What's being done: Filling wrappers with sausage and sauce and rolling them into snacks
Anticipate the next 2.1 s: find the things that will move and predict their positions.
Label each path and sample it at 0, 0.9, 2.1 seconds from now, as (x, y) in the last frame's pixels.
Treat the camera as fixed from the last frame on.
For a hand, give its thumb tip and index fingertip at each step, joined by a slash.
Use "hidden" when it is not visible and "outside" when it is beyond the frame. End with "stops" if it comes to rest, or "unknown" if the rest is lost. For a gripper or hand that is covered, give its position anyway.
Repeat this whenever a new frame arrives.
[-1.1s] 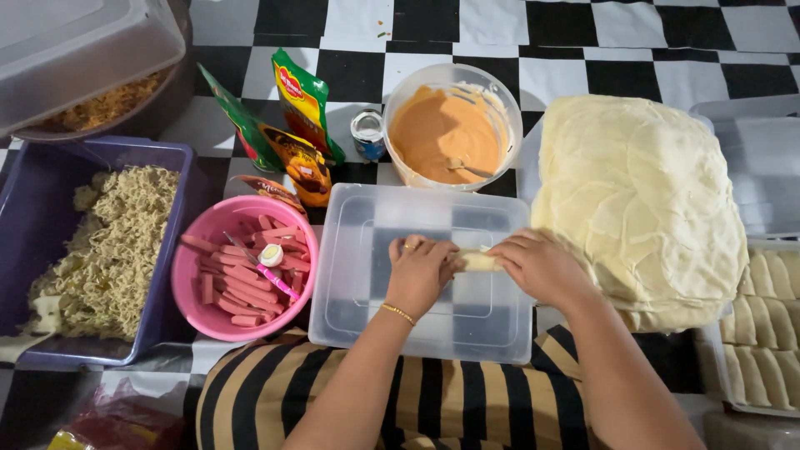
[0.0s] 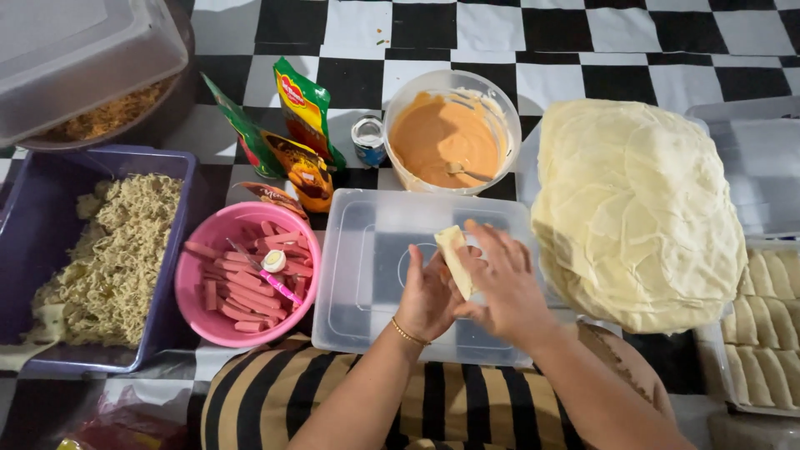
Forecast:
pale rolled wrapper snack: (455, 261) (567, 264) hidden
left hand: (408, 247)/(460, 238) (478, 313)/(492, 291) (428, 370)/(420, 309)
right hand: (458, 303)/(462, 236) (588, 254)/(570, 241) (765, 305)/(789, 273)

